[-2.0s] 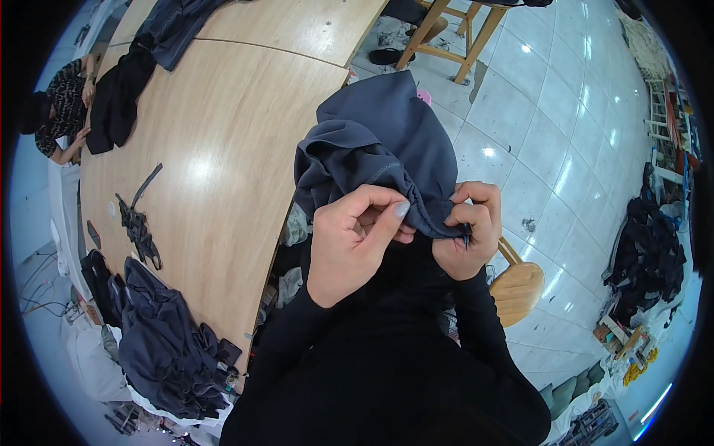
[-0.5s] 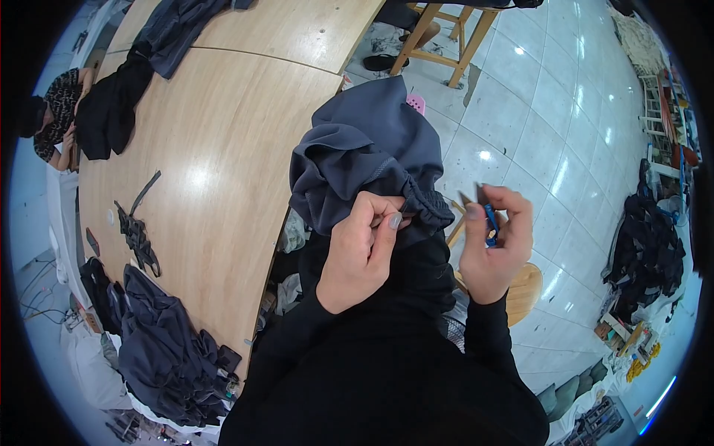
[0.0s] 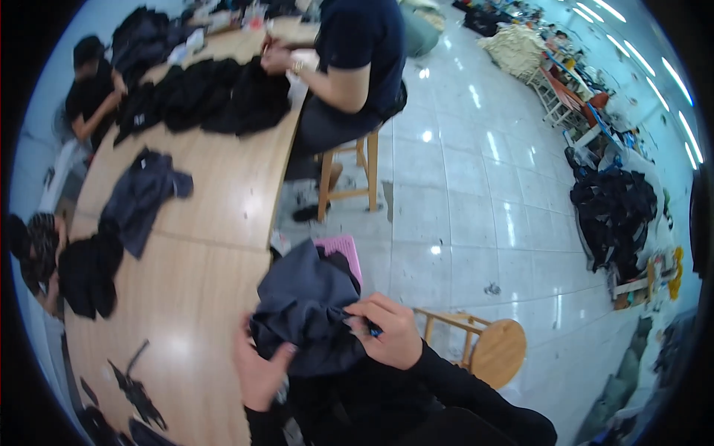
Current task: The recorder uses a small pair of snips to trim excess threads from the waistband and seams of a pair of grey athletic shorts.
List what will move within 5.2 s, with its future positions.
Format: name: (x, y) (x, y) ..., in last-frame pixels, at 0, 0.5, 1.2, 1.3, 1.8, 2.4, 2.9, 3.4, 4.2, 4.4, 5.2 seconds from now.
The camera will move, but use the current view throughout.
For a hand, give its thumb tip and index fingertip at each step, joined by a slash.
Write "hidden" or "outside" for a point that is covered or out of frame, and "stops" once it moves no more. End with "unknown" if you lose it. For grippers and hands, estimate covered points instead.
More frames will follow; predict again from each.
grey athletic shorts: (307, 307) (313, 299) (315, 319) (312, 323) (309, 316) (311, 318) (309, 318) (290, 313) (289, 317) (297, 310) (304, 304)
small blue thread snips: (368, 329) (354, 322) (377, 327) (372, 328) (397, 297) (387, 319) (375, 295) (373, 326) (377, 318) (374, 319) (404, 298)
left hand: (281, 344)/(254, 323) (301, 339)/(291, 341) (297, 367)/(279, 368) (299, 389)/(277, 386) (296, 347)/(269, 305) (312, 346)/(282, 302) (319, 346)/(309, 315) (238, 326)/(240, 301) (261, 346)/(244, 325) (273, 342)/(226, 324) (326, 333)/(312, 335)
right hand: (355, 322)/(352, 311) (338, 318)/(327, 296) (355, 325)/(350, 329) (354, 326)/(350, 331) (382, 282)/(374, 264) (358, 320)/(360, 315) (348, 290)/(347, 288) (350, 328)/(344, 315) (353, 314)/(347, 306) (351, 312)/(345, 302) (379, 295)/(378, 276)

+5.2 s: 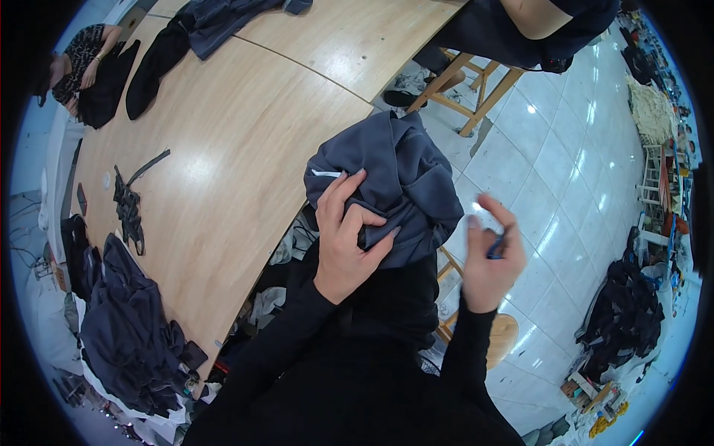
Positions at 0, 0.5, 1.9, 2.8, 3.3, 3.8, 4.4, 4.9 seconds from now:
grey athletic shorts: (387, 184) (381, 178) (389, 198) (378, 213) (396, 217) (390, 202) (392, 196) (416, 211)
small blue thread snips: (495, 244) (448, 238) (464, 228) (505, 283) (514, 256) (502, 274) (450, 291) (512, 268)
left hand: (389, 230)/(376, 224) (383, 217)/(368, 196) (344, 231)/(339, 195) (280, 191)/(253, 180) (323, 304)/(335, 254) (328, 239)/(335, 215) (388, 300)/(408, 198) (357, 246)/(353, 234)
right hand: (472, 224)/(485, 205) (420, 216)/(427, 197) (427, 238)/(436, 215) (486, 234)/(511, 230) (497, 226)/(508, 224) (464, 245)/(490, 233) (425, 259)/(447, 253) (489, 251)/(491, 247)

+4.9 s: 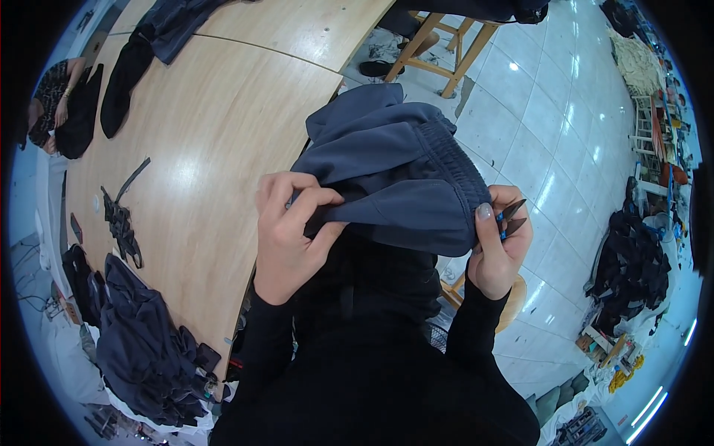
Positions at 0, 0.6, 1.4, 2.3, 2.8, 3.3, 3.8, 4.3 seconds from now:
grey athletic shorts: (396, 173) (380, 174) (379, 175) (348, 182) (358, 163) (361, 180) (351, 184) (344, 177)
small blue thread snips: (508, 221) (471, 203) (490, 184) (491, 201) (473, 188) (480, 200) (472, 199) (476, 208)
left hand: (341, 218)/(333, 206) (327, 208)/(316, 178) (323, 207)/(310, 197) (364, 178)/(366, 141) (364, 203)/(351, 156) (285, 175)/(296, 179) (292, 179)/(301, 185) (302, 185)/(327, 137)
right hand: (481, 206)/(482, 202) (446, 185)/(446, 184) (472, 172)/(467, 171) (473, 186)/(465, 186) (448, 177)/(454, 162) (477, 182)/(470, 191) (473, 182)/(464, 189) (471, 193)/(463, 170)

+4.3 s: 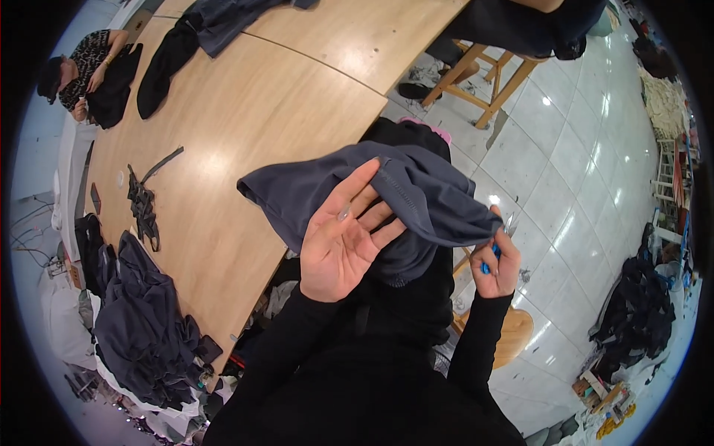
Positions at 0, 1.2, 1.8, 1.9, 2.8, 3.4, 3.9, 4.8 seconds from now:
grey athletic shorts: (379, 201) (391, 208) (397, 205) (400, 201) (392, 224) (405, 212) (405, 222) (389, 40)
small blue thread snips: (498, 245) (516, 226) (450, 258) (455, 256) (486, 242) (491, 253) (517, 266) (644, 244)
left hand: (343, 206)/(371, 162) (304, 191)/(292, 173) (394, 238)/(395, 224) (401, 251)/(403, 238) (291, 221)/(297, 235) (297, 218)/(322, 171) (347, 246)/(324, 224) (60, 165)/(54, 123)
right hand: (495, 230)/(491, 207) (511, 209)/(512, 199) (409, 249)/(415, 226) (416, 243)/(423, 225) (489, 221)/(480, 220) (498, 228)/(478, 191) (485, 237)/(498, 223) (648, 221)/(674, 213)

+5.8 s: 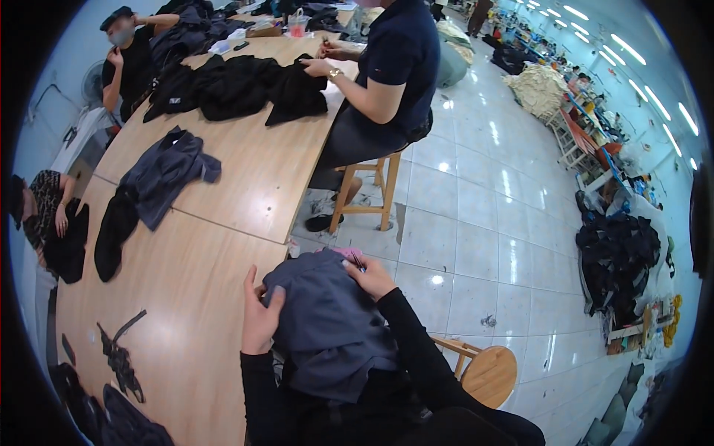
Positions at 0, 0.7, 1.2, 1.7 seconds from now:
grey athletic shorts: (326, 321) (301, 240) (286, 307) (251, 319)
small blue thread snips: (357, 263) (451, 247) (397, 306) (339, 295)
left hand: (286, 288)/(263, 266) (166, 286)/(155, 274) (295, 343)/(274, 310) (223, 320)/(210, 309)
right hand: (351, 262)/(351, 261) (398, 252)/(414, 237) (371, 318)/(378, 307) (318, 280)/(314, 274)

